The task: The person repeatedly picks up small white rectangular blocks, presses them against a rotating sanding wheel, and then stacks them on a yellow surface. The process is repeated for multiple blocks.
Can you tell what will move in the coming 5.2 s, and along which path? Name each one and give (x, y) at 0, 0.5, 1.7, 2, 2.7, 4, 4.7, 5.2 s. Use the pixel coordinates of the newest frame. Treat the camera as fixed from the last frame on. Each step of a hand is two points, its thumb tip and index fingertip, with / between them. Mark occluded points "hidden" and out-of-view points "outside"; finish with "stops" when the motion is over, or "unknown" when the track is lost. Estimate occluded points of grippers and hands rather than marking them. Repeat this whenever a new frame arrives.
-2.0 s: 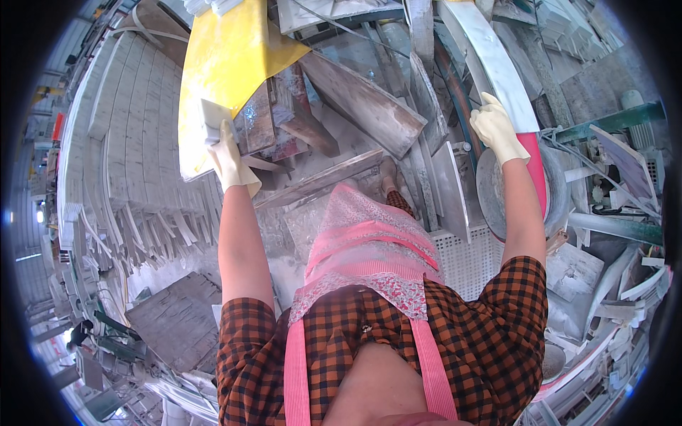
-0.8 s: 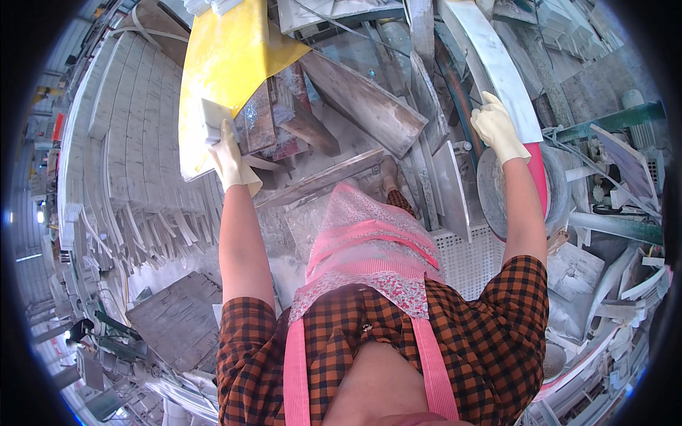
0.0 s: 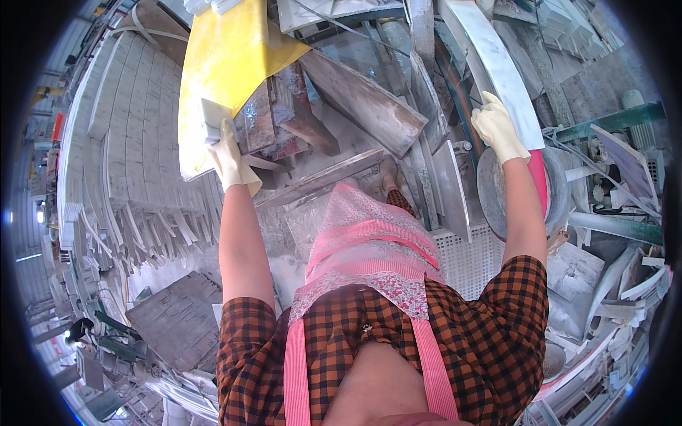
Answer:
small bunch of white marble tiles: (525, 129) (525, 129) (525, 129) (525, 129) (525, 129) (526, 125) (223, 90) (207, 114)
left hand: (224, 118)/(218, 120) (224, 118)/(218, 120) (224, 119)/(218, 122) (224, 119)/(219, 120) (223, 119)/(215, 119) (225, 118)/(219, 118) (242, 117)/(229, 119) (255, 126)/(230, 116)
right hand: (477, 115)/(481, 121) (477, 115)/(481, 121) (478, 115)/(481, 122) (478, 115)/(481, 119) (475, 114)/(477, 115) (516, 140)/(525, 104) (315, 50)/(320, 51) (203, 132)/(211, 116)

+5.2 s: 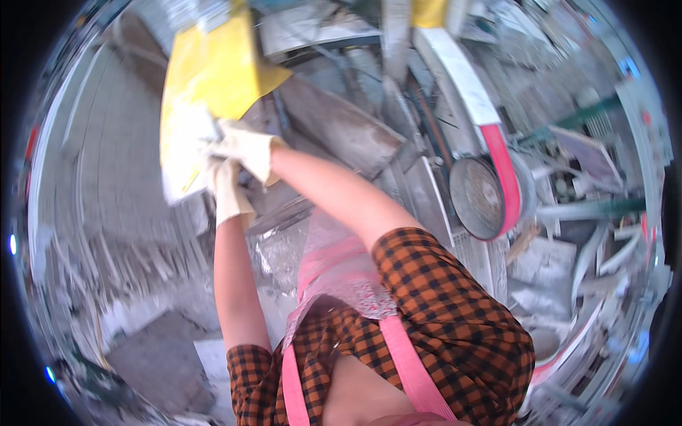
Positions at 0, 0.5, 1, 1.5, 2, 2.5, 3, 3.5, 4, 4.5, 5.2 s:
stack of white marble tiles: (195, 136) (199, 136) (195, 141) (201, 145) (211, 135) (211, 132) (206, 127) (204, 136) (208, 140) (199, 137) (203, 132)
small bunch of white marble tiles: (480, 108) (481, 111) (482, 108) (468, 84) (318, 69) (220, 122) hidden hidden hidden hidden hidden
small bunch of white marble tiles: hidden hidden hidden hidden (457, 65) (457, 65) (457, 65) (456, 71) (441, 57) (466, 99) (480, 119)
left hand: (241, 149)/(214, 138) (222, 136)/(222, 150) (214, 141)/(200, 148) (218, 144)/(202, 149) (239, 137)/(231, 147) (255, 133)/(204, 142) (232, 118)/(200, 141) (224, 132)/(201, 158) (227, 134)/(196, 165) (221, 136)/(195, 163) (228, 126)/(193, 155)
right hand: (195, 148)/(200, 134) (484, 120)/(479, 97) (474, 114)/(484, 93) (469, 96)/(465, 76) (332, 61)/(330, 63) (209, 131)/(216, 118) (369, 92)/(373, 76) (449, 67)/(457, 58) (424, 48)/(434, 35) (449, 86)/(456, 73) (484, 139)/(488, 119)

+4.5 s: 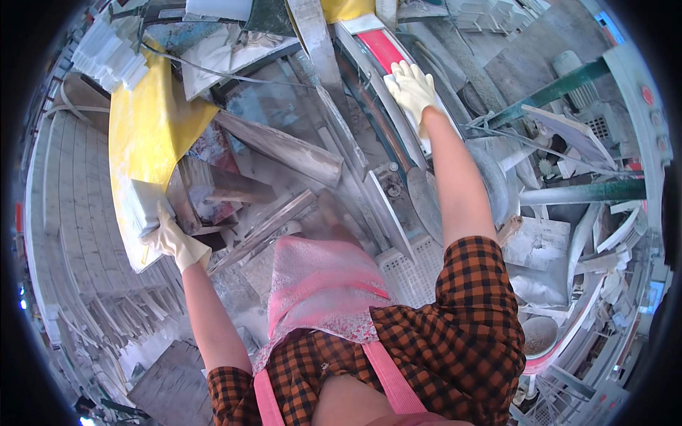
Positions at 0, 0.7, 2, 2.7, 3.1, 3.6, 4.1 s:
stack of white marble tiles: (144, 206) (143, 207) (137, 228) (134, 209) (147, 208) (139, 218) (113, 223)
small bunch of white marble tiles: (411, 94) (429, 116) (174, 163) (154, 192) hidden hidden hidden
left hand: (160, 201)/(149, 228) (163, 192)/(145, 222) (154, 233)/(139, 224) (141, 199)/(147, 210) (170, 186)/(160, 202) (155, 212)/(152, 219) (123, 232)/(138, 221)
right hand: (388, 82)/(396, 63) (438, 138)/(440, 114) (170, 159)/(177, 156) (168, 227)/(166, 179) (178, 240)/(168, 191) (171, 233)/(165, 204) (162, 151)/(154, 130)

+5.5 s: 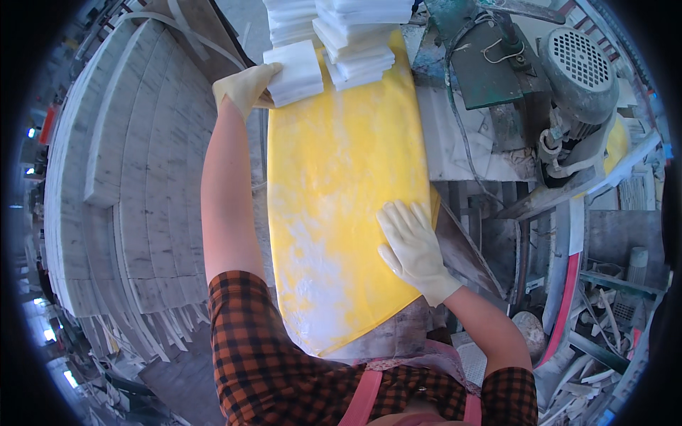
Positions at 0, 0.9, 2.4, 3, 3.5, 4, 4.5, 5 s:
left hand: (281, 63)/(280, 77) (255, 267)/(250, 256) (342, 353)/(334, 335) (384, 295)/(368, 279) (383, 297)/(366, 282) (372, 292)/(358, 281) (376, 289)/(363, 277) (383, 290)/(371, 278)
right hand: (388, 246)/(386, 216) (376, 243)/(381, 219) (530, 286)/(532, 284) (536, 290)/(540, 291) stops

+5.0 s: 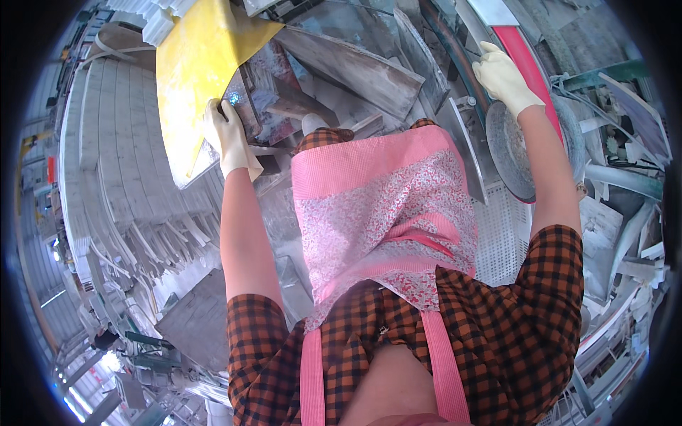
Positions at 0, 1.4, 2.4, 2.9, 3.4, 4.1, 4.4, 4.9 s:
left hand: (224, 99)/(219, 99) (224, 104)/(218, 101) (225, 103)/(219, 101) (240, 101)/(229, 102) stops

